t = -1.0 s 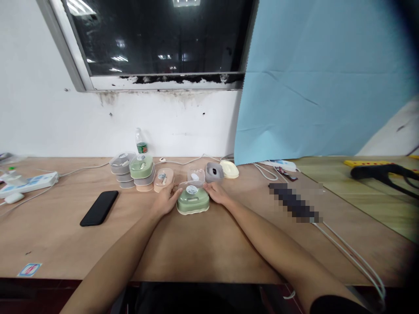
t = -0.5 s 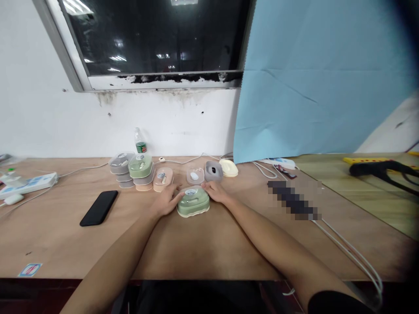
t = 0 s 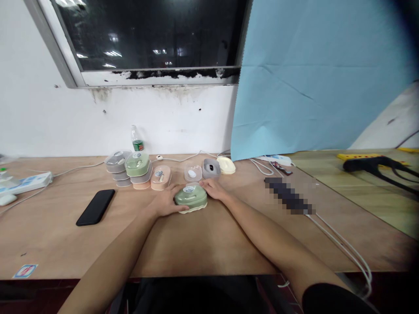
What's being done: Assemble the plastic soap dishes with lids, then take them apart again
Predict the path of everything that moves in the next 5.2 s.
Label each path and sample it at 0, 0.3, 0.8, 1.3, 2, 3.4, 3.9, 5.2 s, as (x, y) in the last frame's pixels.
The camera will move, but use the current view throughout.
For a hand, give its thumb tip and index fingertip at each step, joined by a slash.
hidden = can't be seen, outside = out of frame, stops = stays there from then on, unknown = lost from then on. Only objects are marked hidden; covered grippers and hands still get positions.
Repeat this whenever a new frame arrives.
right hand: (199, 182)/(208, 191) (198, 182)/(207, 191) (198, 183)/(207, 190) (198, 182)/(200, 187) (198, 182)/(199, 187) (194, 205)/(188, 179) stops

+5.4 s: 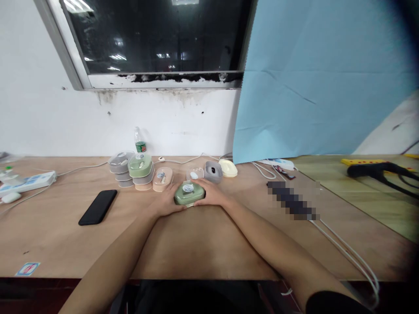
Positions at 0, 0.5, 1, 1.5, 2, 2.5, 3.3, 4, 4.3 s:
clear lid with sticker: (189, 189) (189, 189) (189, 189) (189, 191) (198, 173) (198, 174) (195, 177) (191, 182) (188, 189)
right hand: (195, 206)/(190, 180) (194, 205)/(190, 180) (194, 203)/(191, 180) (196, 209)/(191, 182) (200, 184)/(207, 166) (198, 184)/(206, 166) (198, 189)/(201, 169) (196, 194)/(197, 173) (194, 202)/(192, 179)

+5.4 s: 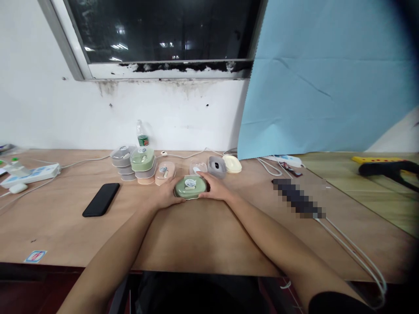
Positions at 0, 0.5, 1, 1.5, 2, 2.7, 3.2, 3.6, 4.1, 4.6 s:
green soap dish insert: (191, 187) (175, 168) (168, 169) (166, 168) stops
clear lid with sticker: (191, 183) (175, 164) (168, 165) (165, 164) stops
cream soap dish base: (192, 198) (179, 177) (173, 178) (172, 176) hidden hidden hidden hidden hidden hidden
cream soap dish base: (232, 163) (232, 163) (232, 163) (232, 163) (232, 163) (232, 162) (190, 177) (189, 196) stops
gray soap dish insert: (217, 166) (217, 166) (217, 166) (217, 166) (217, 166) (217, 166) (217, 166) (217, 166) (214, 164) (200, 164)
left hand: (184, 201)/(184, 176) (176, 181)/(166, 162) (173, 180)/(159, 166) (172, 176)/(158, 166) (169, 175)/(164, 167) (183, 187)/(184, 181) (182, 184)/(178, 169) (188, 197)/(188, 187) (190, 196)/(188, 183) (185, 189)/(183, 176)
right hand: (198, 197)/(196, 172) (198, 194)/(199, 170) (198, 192)/(197, 175) (199, 187)/(198, 175) (217, 168)/(217, 164) (230, 170)/(233, 169) (201, 189)/(203, 184) (204, 182)/(203, 180) (218, 167)/(216, 168) (207, 174)/(206, 173)

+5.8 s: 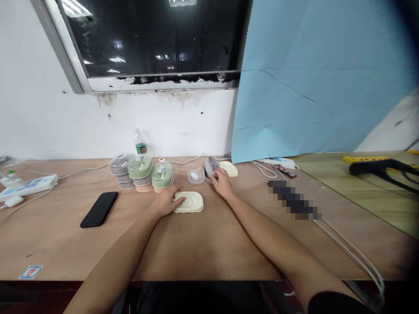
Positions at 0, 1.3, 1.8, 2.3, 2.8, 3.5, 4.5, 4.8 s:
cream soap dish base: (189, 202) (188, 209) stops
gray soap dish insert: (211, 167) (188, 197) (187, 199) stops
clear lid with sticker: (195, 176) (195, 176) (195, 176) (195, 176) (199, 176) (188, 181) (189, 195) (189, 195)
left hand: (184, 197)/(183, 188) (177, 190)/(174, 194) (177, 192)/(173, 199) (178, 192)/(175, 198) (180, 192)/(178, 194) (180, 189)/(171, 171) (182, 191)/(180, 194) (181, 189)/(178, 196)
right hand: (212, 175)/(212, 175) (197, 189)/(207, 195) (195, 191)/(204, 198) (198, 185)/(197, 178) (200, 186)/(201, 184) (199, 187)/(199, 179) (198, 196)/(209, 197) (199, 202)/(211, 195)

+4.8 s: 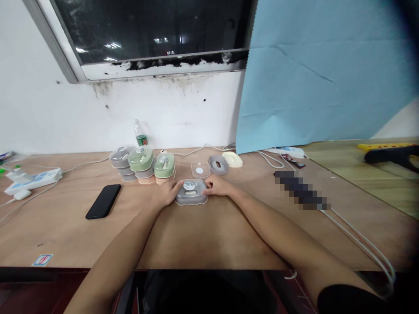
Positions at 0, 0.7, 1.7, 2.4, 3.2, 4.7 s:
gray soap dish insert: (192, 194) (190, 189) (175, 164) (163, 162) stops
clear lid with sticker: (191, 188) (190, 183) (175, 159) (161, 156) stops
cream soap dish base: (232, 160) (232, 160) (232, 160) (232, 160) (232, 158) (194, 196)
left hand: (182, 181)/(181, 188) (181, 181)/(174, 191) (179, 179)/(168, 160) (166, 168)/(151, 156) (191, 197)/(191, 188) (189, 194)/(188, 186)
right hand: (201, 193)/(214, 187) (200, 177)/(212, 184) (207, 170)/(212, 180) (208, 169)/(210, 175) (230, 166)/(232, 163) (216, 171)/(214, 168)

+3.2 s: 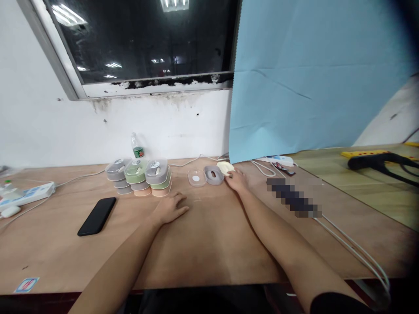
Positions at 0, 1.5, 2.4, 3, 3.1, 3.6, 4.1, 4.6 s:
cream soap dish base: (226, 168) (189, 208) (193, 215) stops
gray soap dish insert: (213, 175) (213, 173) (193, 182) (188, 204) (188, 205) (191, 202) stops
clear lid with sticker: (196, 178) (196, 178) (196, 178) (196, 178) (196, 178) (196, 178) (195, 178) (189, 187)
left hand: (187, 208)/(187, 199) (185, 205)/(184, 197) (182, 197)/(173, 178) (178, 203)/(170, 213) (182, 207)/(170, 219) (184, 202)/(175, 210) unknown
right hand: (225, 176)/(227, 173) (211, 181)/(209, 178) (210, 187)/(208, 184) (194, 191)/(196, 194) (193, 192)/(196, 196) (198, 185)/(198, 181) (201, 183)/(206, 181) (201, 183)/(201, 190)

